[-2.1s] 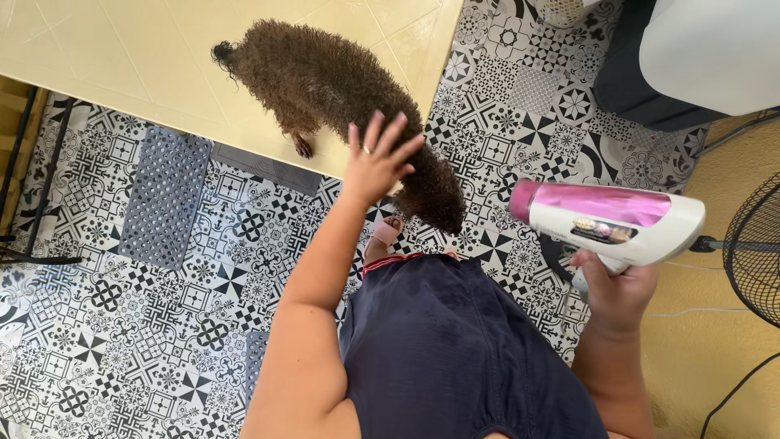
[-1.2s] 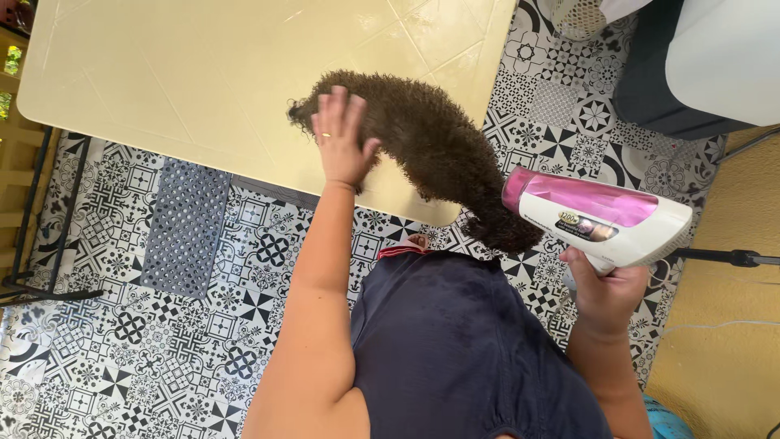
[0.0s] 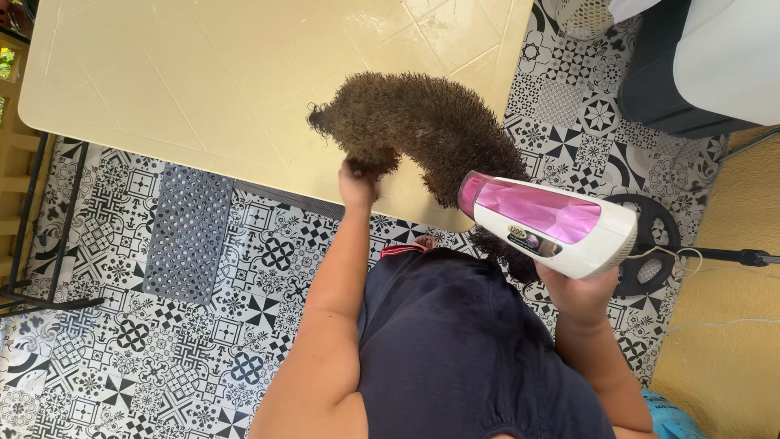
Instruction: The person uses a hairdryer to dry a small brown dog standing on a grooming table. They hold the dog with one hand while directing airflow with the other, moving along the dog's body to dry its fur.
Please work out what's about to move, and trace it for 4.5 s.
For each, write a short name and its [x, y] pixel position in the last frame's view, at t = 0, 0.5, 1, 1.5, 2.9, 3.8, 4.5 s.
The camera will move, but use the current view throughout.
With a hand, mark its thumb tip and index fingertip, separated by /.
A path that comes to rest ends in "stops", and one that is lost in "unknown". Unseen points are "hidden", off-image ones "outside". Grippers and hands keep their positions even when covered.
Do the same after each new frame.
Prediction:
white and pink hairdryer: [551, 224] [576, 230] [589, 232] [681, 229] [702, 203] [701, 214] [671, 202]
small brown curly dog: [433, 124] [437, 119] [442, 120] [462, 129] [444, 126] [475, 137] [495, 127]
left hand: [375, 170]/[357, 157] [364, 165]/[374, 157] [351, 161]/[364, 155] [486, 198]/[446, 132] [524, 226]/[505, 198] [480, 126]/[446, 86] [532, 201]/[541, 149]
right hand: [539, 244]/[569, 212] [552, 248]/[585, 218] [562, 250]/[598, 225] [648, 255]/[666, 240] [678, 240]/[693, 222] [667, 247]/[681, 231] [637, 233]/[659, 216]

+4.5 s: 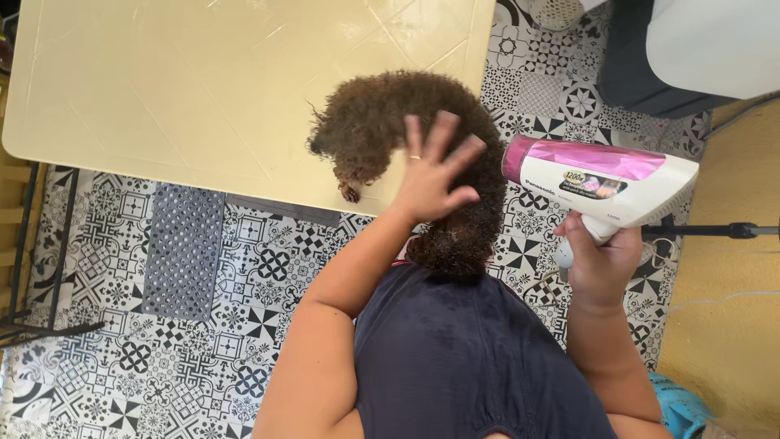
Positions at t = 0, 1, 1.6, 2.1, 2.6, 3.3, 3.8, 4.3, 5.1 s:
white and pink hairdryer: [600, 183] [455, 185] [459, 199] [515, 212] [655, 261] [671, 251] [601, 227] [556, 225] [538, 243]
small brown curly dog: [433, 124] [408, 115] [419, 113] [423, 124] [433, 127] [421, 137] [392, 113] [391, 116] [416, 118]
left hand: [479, 193]/[477, 142] [350, 164]/[349, 162] [339, 185]/[331, 177] [343, 187]/[336, 189] [459, 277]/[471, 253] [427, 223]/[429, 211] [393, 226]/[406, 231] [414, 216]/[411, 205] [394, 200]/[386, 192]
right hand: [572, 217]/[591, 198] [455, 214]/[462, 193] [458, 229]/[462, 207] [504, 245]/[512, 228] [624, 281]/[643, 264] [655, 282]/[665, 264] [603, 260]/[607, 242] [560, 257]/[566, 236] [544, 272]/[554, 245]

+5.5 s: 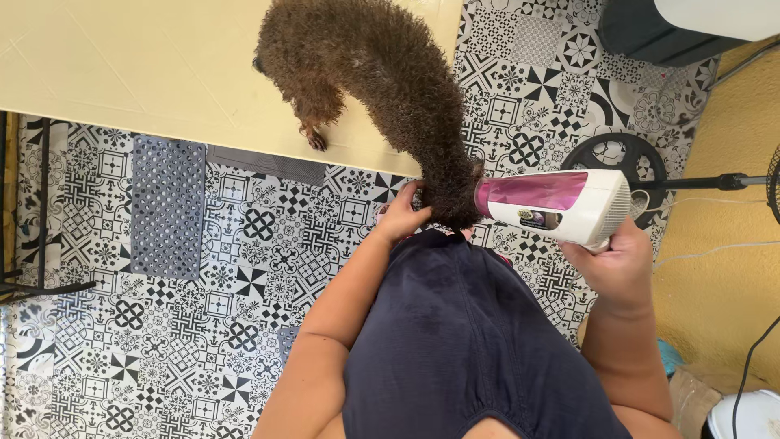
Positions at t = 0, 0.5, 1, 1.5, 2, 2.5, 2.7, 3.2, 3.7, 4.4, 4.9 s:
white and pink hairdryer: [557, 206] [548, 215] [522, 210] [585, 206] [647, 227] [646, 228] [638, 219] [619, 202] [606, 211] [596, 218] [608, 223]
small brown curly dog: [384, 67] [386, 69] [385, 64] [392, 67] [397, 74] [397, 78] [392, 79] [388, 78] [390, 82] [388, 74] [395, 71]
left hand: [428, 210]/[424, 188] [406, 191]/[406, 197] [419, 204]/[424, 195] [465, 225]/[472, 218] [493, 176]/[464, 137] [511, 153]/[516, 153] [512, 151]/[503, 154] [512, 147]/[495, 136] [493, 188]/[495, 173] [459, 197]/[458, 181] [483, 176]/[492, 170]
right hand: [562, 238]/[577, 205] [556, 247]/[567, 217] [537, 245]/[543, 212] [586, 237]/[605, 212] [634, 258]/[662, 237] [629, 258]/[660, 238] [623, 248]/[654, 231] [607, 234]/[636, 213] [597, 242]/[624, 219] [590, 247]/[614, 224] [600, 252]/[629, 230]

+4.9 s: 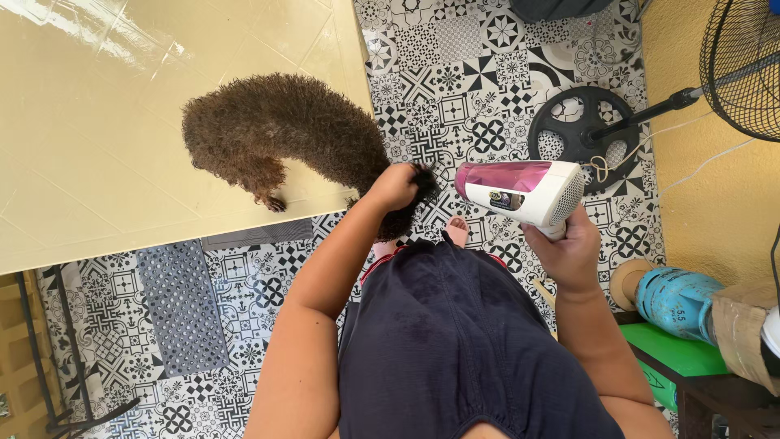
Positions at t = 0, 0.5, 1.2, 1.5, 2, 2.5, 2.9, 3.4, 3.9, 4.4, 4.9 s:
white and pink hairdryer: [522, 193] [511, 202] [529, 210] [523, 200] [475, 195] [442, 194] [444, 189] [438, 199] [428, 193] stops
left hand: [421, 184]/[428, 176] [437, 174]/[438, 171] [353, 185]/[348, 181] [356, 214]/[355, 211] [333, 222]/[350, 230] [343, 198]/[345, 193] [302, 205]/[288, 196] [338, 202]/[327, 190] [332, 203]/[308, 201] [349, 209]/[342, 202] [315, 214]/[306, 208]
right hand: [525, 222]/[541, 193] [515, 232]/[530, 205] [531, 242]/[535, 223] [529, 235]/[529, 217] [486, 224]/[488, 198] [455, 220]/[457, 191] [458, 217]/[459, 188] [453, 223]/[452, 195] [443, 217]/[443, 189] [442, 214]/[443, 185] [449, 216]/[449, 187]

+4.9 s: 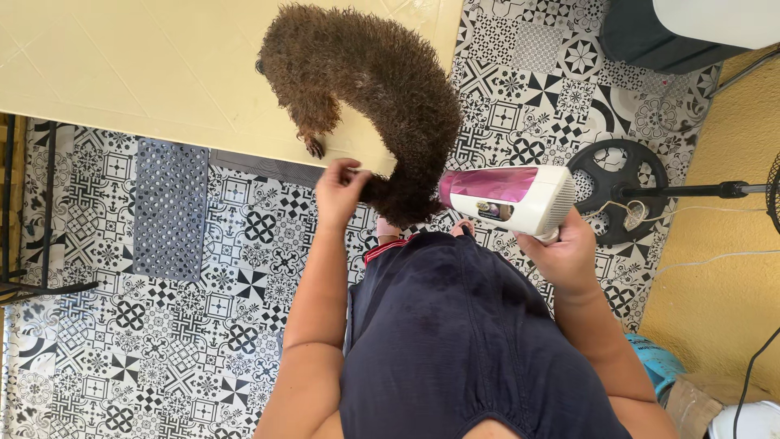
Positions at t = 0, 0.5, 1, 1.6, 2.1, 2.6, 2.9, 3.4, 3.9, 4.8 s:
white and pink hairdryer: [509, 198] [513, 203] [519, 202] [510, 205] [533, 205] [548, 199] [587, 201] [588, 215] [607, 177] [630, 160]
left hand: [365, 174]/[357, 165] [405, 186]/[399, 173] [396, 200]/[387, 194] [374, 176]/[358, 155] [372, 169]/[369, 155] [421, 188]/[411, 175] [429, 182]/[422, 167] [486, 171]/[502, 158] [396, 133]/[415, 136] [459, 212]/[477, 186]
right hand: [517, 229]/[529, 201] [522, 234]/[531, 206] [524, 235]/[535, 208] [516, 237]/[528, 206] [532, 235]/[549, 206] [543, 228]/[562, 198] [575, 228]/[599, 204] [575, 245]/[596, 226] [590, 209]/[592, 199] [598, 195]/[611, 182]

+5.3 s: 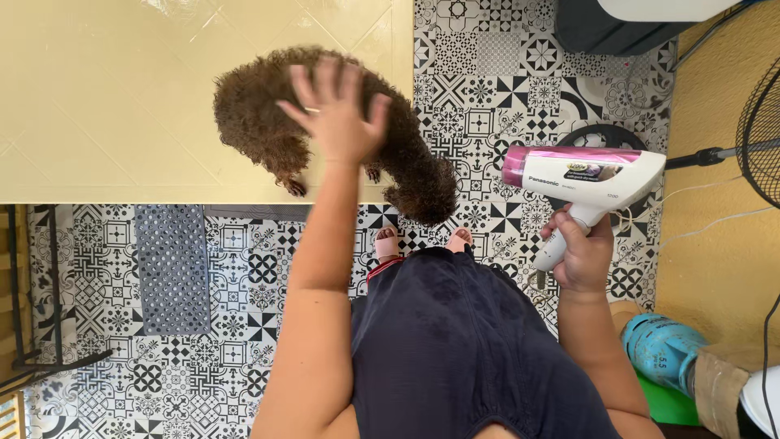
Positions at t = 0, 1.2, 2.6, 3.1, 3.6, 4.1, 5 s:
white and pink hairdryer: [585, 179] [468, 190] [293, 146] [297, 154] [336, 146] [362, 132] [612, 182]
small brown curly dog: [335, 107] [357, 92] [327, 84] [326, 86] [326, 81] [330, 90] [369, 104]
left hand: [382, 95]/[351, 66] [291, 137]/[280, 136] [268, 152]/[264, 149] [288, 147]/[274, 140] [267, 143]/[258, 140] [254, 119]/[232, 113] [358, 158]/[369, 151]
right hand: [562, 216]/[573, 202] [457, 222]/[462, 205] [308, 179]/[310, 150] [309, 186]/[312, 151] [343, 177]/[341, 154] [358, 167]/[362, 140] [578, 211]/[591, 191]

